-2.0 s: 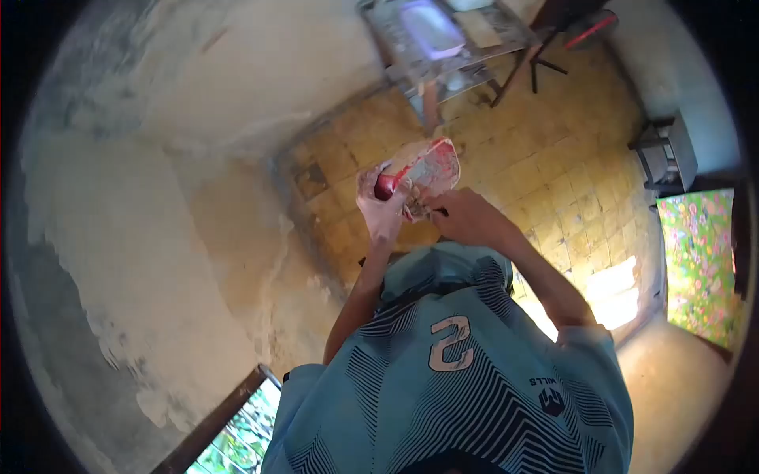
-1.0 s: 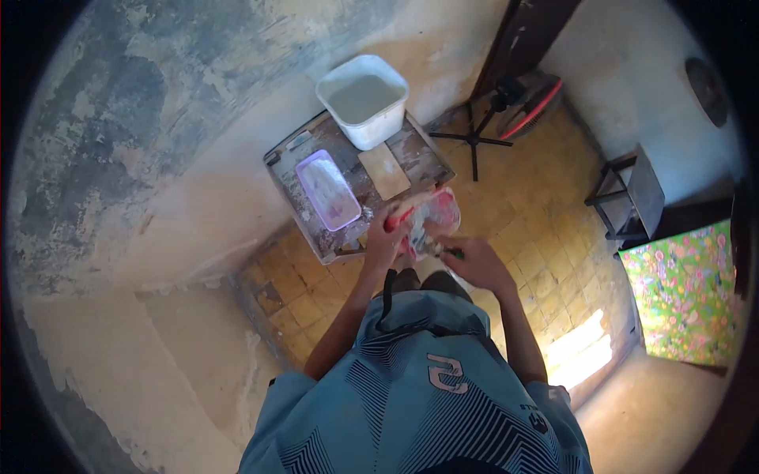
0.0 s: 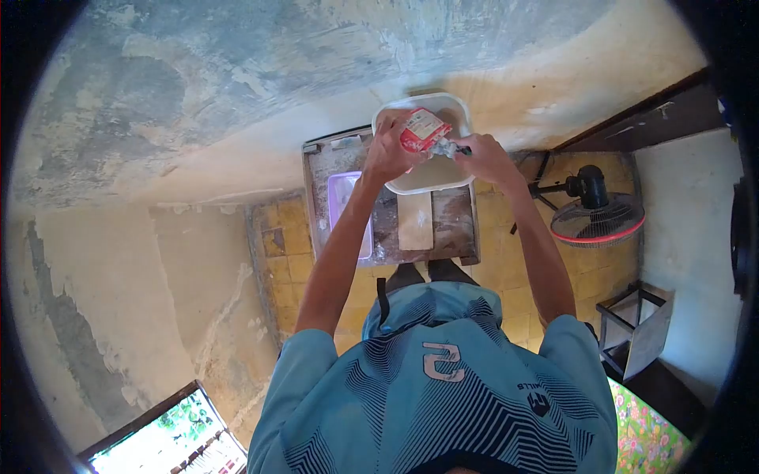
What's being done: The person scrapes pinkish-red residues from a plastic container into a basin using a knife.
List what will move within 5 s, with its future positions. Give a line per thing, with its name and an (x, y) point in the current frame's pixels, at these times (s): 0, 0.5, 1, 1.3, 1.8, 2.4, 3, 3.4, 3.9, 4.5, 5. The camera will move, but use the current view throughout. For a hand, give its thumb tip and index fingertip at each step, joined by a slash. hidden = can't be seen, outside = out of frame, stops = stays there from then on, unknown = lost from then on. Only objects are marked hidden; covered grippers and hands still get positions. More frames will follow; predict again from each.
red plastic container: (423, 130) (410, 136) (402, 136) (402, 134) (417, 151) (420, 150) (422, 143) (416, 138) (414, 142) (407, 139) (418, 141)
black-handled putty knife: (452, 149) hidden hidden hidden (462, 152) (440, 149) (463, 148) (458, 160) (453, 174) stops
left hand: (427, 155)/(414, 112) (428, 168)/(431, 141) (423, 169)/(430, 144) (427, 173)/(431, 143) (433, 158)/(402, 135) (432, 148)/(406, 140) (438, 158)/(411, 128) (435, 174)/(422, 137) (433, 175)/(430, 142) (439, 156)/(419, 128) (428, 152)/(391, 129)
right hand: (458, 158)/(454, 147) (454, 168)/(454, 165) (458, 167)/(457, 163) (452, 166)/(452, 158) (476, 160)/(481, 159) (446, 155)/(448, 153) (475, 160)/(476, 154) (443, 160)/(443, 153) (470, 157)/(459, 140) (460, 156)/(452, 141) (451, 151)/(445, 125)

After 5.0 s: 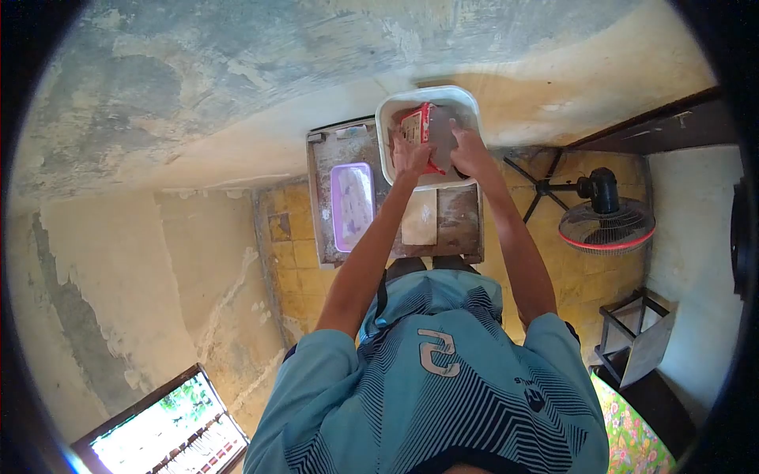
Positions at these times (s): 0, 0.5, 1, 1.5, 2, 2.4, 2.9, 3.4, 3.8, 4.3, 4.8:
red plastic container: (425, 134) (431, 127) (425, 126) (429, 132) (424, 132) (423, 135) (425, 122) (430, 118) (421, 113) (415, 111) (421, 117)
black-handled putty knife: (460, 172) (460, 172) (460, 172) (460, 172) (460, 172) (460, 172) (460, 172) (460, 172) (457, 163) (453, 150) (438, 158)
left hand: (434, 147)/(397, 121) (436, 159)/(408, 112) (424, 162)/(392, 113) (417, 146)/(403, 108) (414, 154)/(405, 111) (406, 158)/(401, 125) (415, 146)/(388, 100) (416, 146)/(399, 109) (418, 141)/(391, 111) (415, 130)/(397, 101) (421, 131)/(395, 108)
right hand: (458, 147)/(453, 119) (438, 134)/(439, 131) (441, 127)/(439, 122) (453, 129)/(453, 129) (443, 140)/(451, 139) (443, 143)/(445, 141) (454, 131)/(449, 103) (452, 140)/(451, 127) (441, 164)/(445, 159) (475, 174)/(460, 156) (452, 182)/(448, 172)

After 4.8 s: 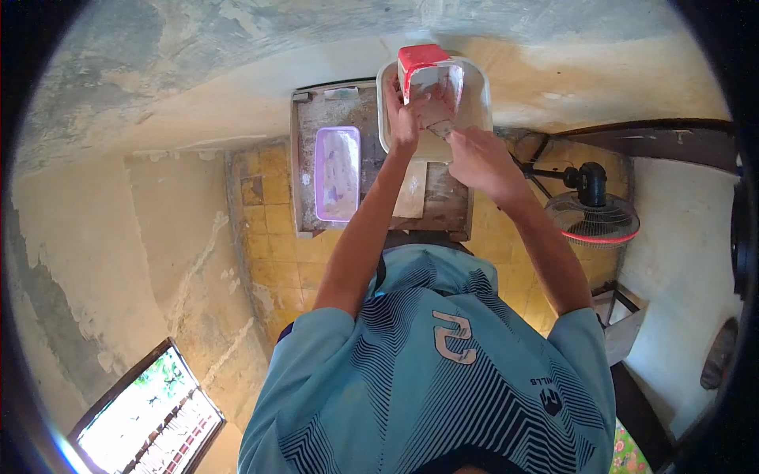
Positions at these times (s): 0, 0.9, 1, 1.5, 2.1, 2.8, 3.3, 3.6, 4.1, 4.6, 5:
red plastic container: (431, 85) (435, 89) (439, 90) (434, 99) (433, 98) (423, 101) (429, 105) (425, 102) stops
black-handled putty knife: (445, 130) (440, 137) (443, 135) (449, 143) hidden hidden (461, 107) (458, 111) (453, 119) (460, 129) (457, 103)
left hand: (429, 100)/(402, 71) (426, 95)/(402, 78) (434, 101)/(409, 82) (418, 98)/(416, 100) (422, 105)/(425, 109) (418, 99)/(420, 99) (444, 112)/(399, 106) (442, 114)/(397, 100) (442, 108)/(397, 98) stops
right hand: (461, 158)/(456, 147) (455, 157)/(455, 151) (459, 159)/(455, 154) (456, 147)/(468, 154) (450, 147)/(456, 153) (435, 145)/(437, 145) (464, 129)/(470, 110) (452, 125)/(454, 111) (454, 126)/(457, 124) (468, 142)/(469, 146) (452, 115)/(462, 119)

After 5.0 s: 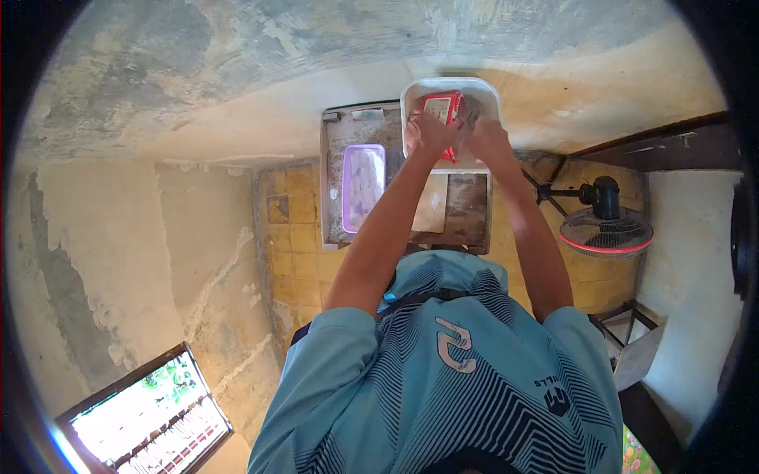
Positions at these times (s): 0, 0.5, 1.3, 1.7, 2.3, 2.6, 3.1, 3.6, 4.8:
red plastic container: (441, 117) (457, 113) (456, 120) (456, 102) (443, 101) (440, 110) (450, 113) (451, 116) (450, 124)
black-handled putty knife: (472, 120) hidden hidden hidden hidden hidden (477, 161) stops
left hand: (461, 124)/(416, 114) (460, 142)/(432, 111) (448, 142)/(434, 114) (447, 131)/(430, 98) (451, 132)/(426, 97) (451, 141)/(436, 109) (445, 128)/(431, 117) (449, 135)/(433, 123) (452, 130)/(429, 131)
right hand: (468, 130)/(477, 134) (468, 152)/(469, 148) (483, 156)/(470, 145) (483, 152)/(472, 137) (481, 132)/(485, 115) (468, 129)/(464, 120) (476, 105)/(477, 87) (450, 123)/(450, 106) (448, 132)/(447, 128)

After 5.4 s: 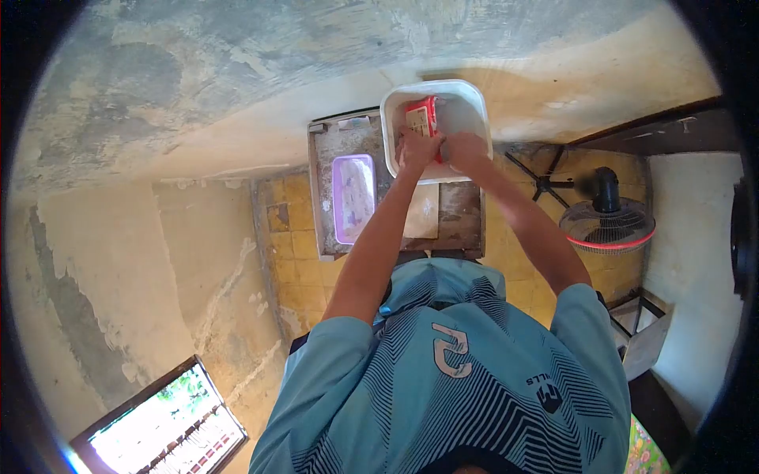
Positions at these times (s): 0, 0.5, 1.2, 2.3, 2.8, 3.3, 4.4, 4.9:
black-handled putty knife: hidden hidden (462, 143) (442, 139) (443, 147) (430, 152) (434, 128) (432, 128)
left hand: (443, 137)/(404, 130) (441, 153)/(426, 144) (443, 147)/(409, 126) (429, 144)/(409, 122) (418, 130)/(412, 110) (392, 115)/(407, 104) (417, 104)/(422, 92) (413, 105)/(427, 96)
right hand: (454, 154)/(450, 148) (447, 160)/(449, 157) (476, 163)/(476, 157) (451, 169)/(456, 158) (450, 175)/(448, 143) (444, 166)/(439, 159) (439, 137)/(430, 117) (438, 136)/(435, 124)

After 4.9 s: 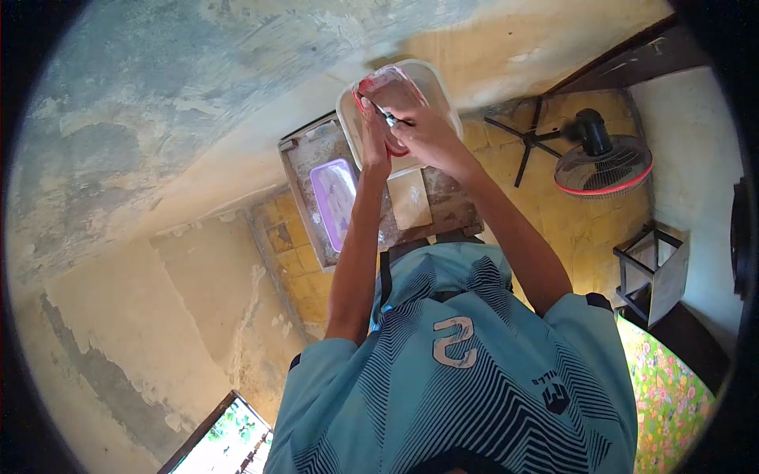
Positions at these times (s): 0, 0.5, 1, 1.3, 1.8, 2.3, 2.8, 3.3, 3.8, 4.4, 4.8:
red plastic container: (391, 102) (408, 105) (393, 115) (398, 116) (390, 110) (385, 108) (386, 111) (386, 107) (389, 110) (394, 121) (398, 129)
black-handled putty knife: (389, 118) (392, 123) (423, 125) (417, 118) (427, 128) (419, 142) (411, 133) (413, 140) (419, 145) hidden hidden
left hand: (363, 101)/(378, 86) (376, 109)/(389, 90) (384, 106)/(351, 102) (405, 115)/(358, 100) (392, 111)/(353, 84) (373, 113)/(356, 89) (371, 114)/(355, 92) (382, 118)/(351, 104) (377, 121)/(350, 105) (385, 111)/(381, 113) (383, 112)/(393, 114)
right hand: (395, 126)/(390, 114) (395, 130)/(389, 111) (434, 138)/(431, 128) (424, 131)/(422, 118) (446, 141)/(434, 124) (435, 151)/(422, 138) (416, 146)/(415, 121) (409, 139)/(408, 140) (415, 140)/(417, 150) (409, 151)/(418, 156) (399, 145)/(403, 143)

